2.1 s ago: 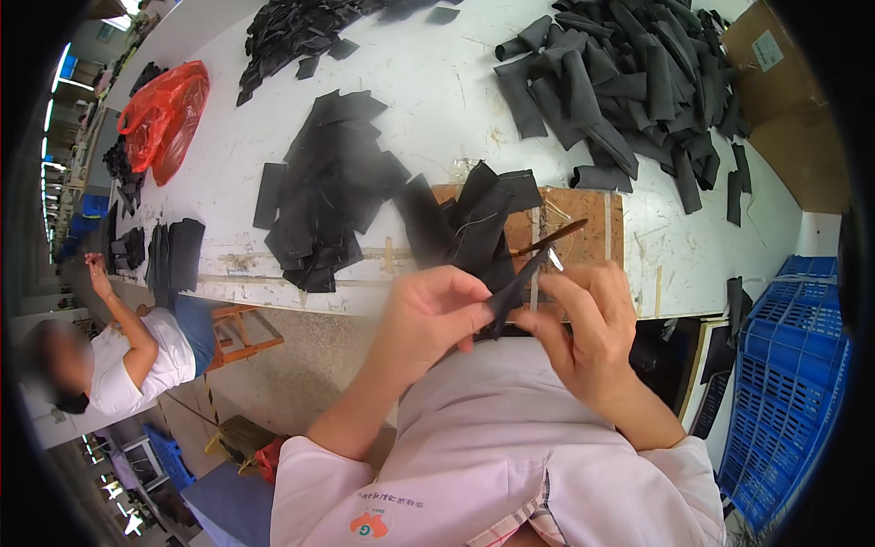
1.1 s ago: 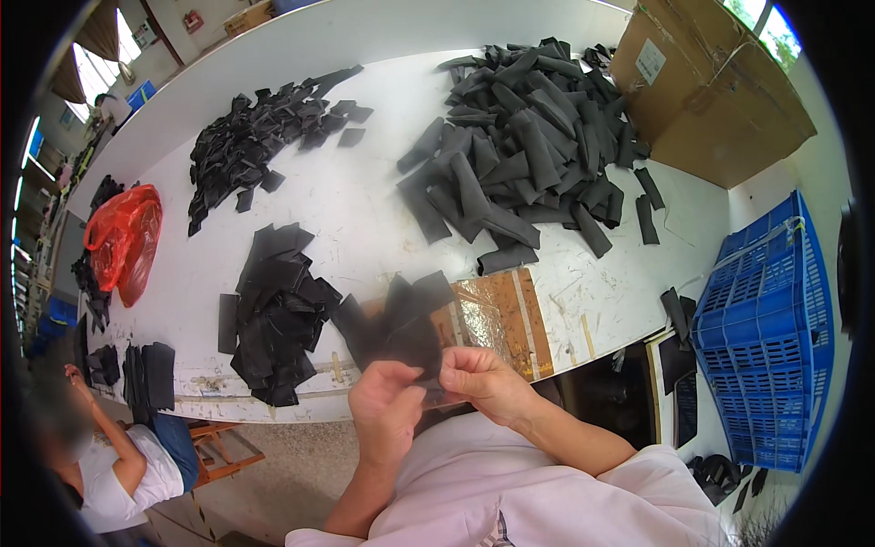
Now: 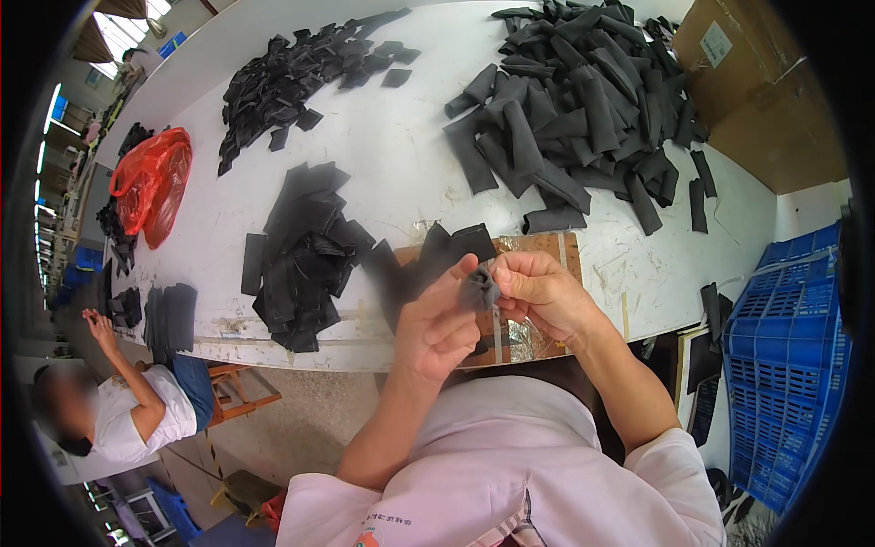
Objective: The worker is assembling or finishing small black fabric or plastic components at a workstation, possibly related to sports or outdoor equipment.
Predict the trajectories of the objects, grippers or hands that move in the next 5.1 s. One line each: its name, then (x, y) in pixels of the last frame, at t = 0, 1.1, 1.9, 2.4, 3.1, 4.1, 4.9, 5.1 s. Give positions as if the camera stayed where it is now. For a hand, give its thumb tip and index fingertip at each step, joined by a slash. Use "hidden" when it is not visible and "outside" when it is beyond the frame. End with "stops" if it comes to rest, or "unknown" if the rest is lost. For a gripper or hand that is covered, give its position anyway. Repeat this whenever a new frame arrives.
black fabric sleeve: (480, 287) (471, 283) (455, 283) hidden hidden hidden hidden hidden
black fabric sleeve: hidden hidden hidden (417, 228) (435, 322) (445, 339) (437, 323) (440, 312)
left hand: (456, 287)/(475, 257) (505, 296)/(500, 278) (421, 253)/(430, 246) (422, 235)/(415, 232) (410, 314)/(401, 295) (400, 342)/(415, 338) (435, 348)/(433, 344) (434, 343)/(428, 333)
right hand: (495, 269)/(500, 291) (486, 303)/(502, 295) (488, 301)/(495, 287) (506, 315)/(507, 322) (442, 352)/(446, 340) (473, 343)/(469, 330) (440, 384)/(449, 341) (443, 359)/(453, 332)

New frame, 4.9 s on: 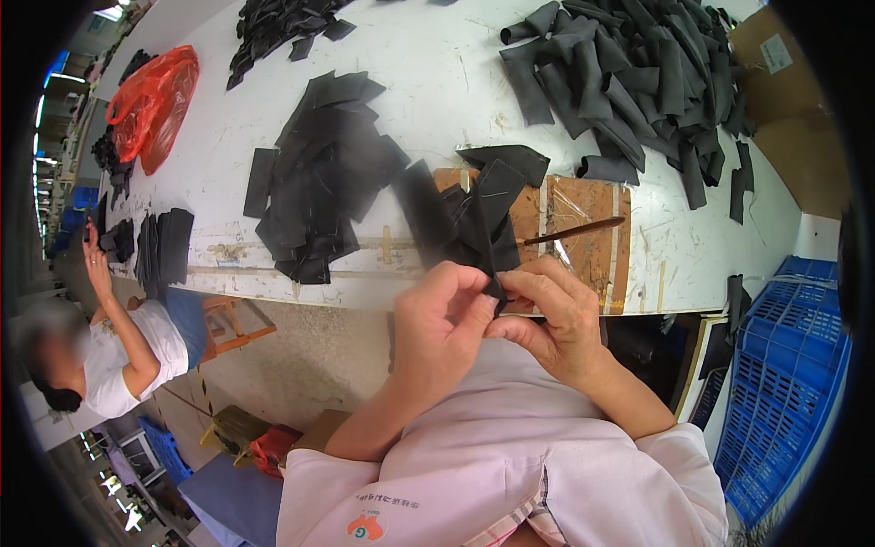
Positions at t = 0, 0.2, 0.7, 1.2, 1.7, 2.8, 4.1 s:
black fabric sleeve: (489, 263) (494, 250) (469, 271) (466, 277) (541, 332) (574, 269) (584, 240)
brown wooden stick tool: (571, 231) (569, 233) (497, 220) (512, 224) hidden hidden hidden
left hand: (483, 292)/(482, 287) (481, 285)/(477, 274) (456, 272)/(451, 259) (457, 277)/(452, 250) (528, 359)/(542, 299) (557, 247)/(569, 200) (609, 258)/(603, 243)
right hand: (485, 335)/(502, 285) (492, 306)/(511, 276) (486, 300)/(491, 275) (492, 297)/(491, 304) (556, 315)/(547, 317) (576, 202)/(571, 229) (550, 252)/(552, 233)

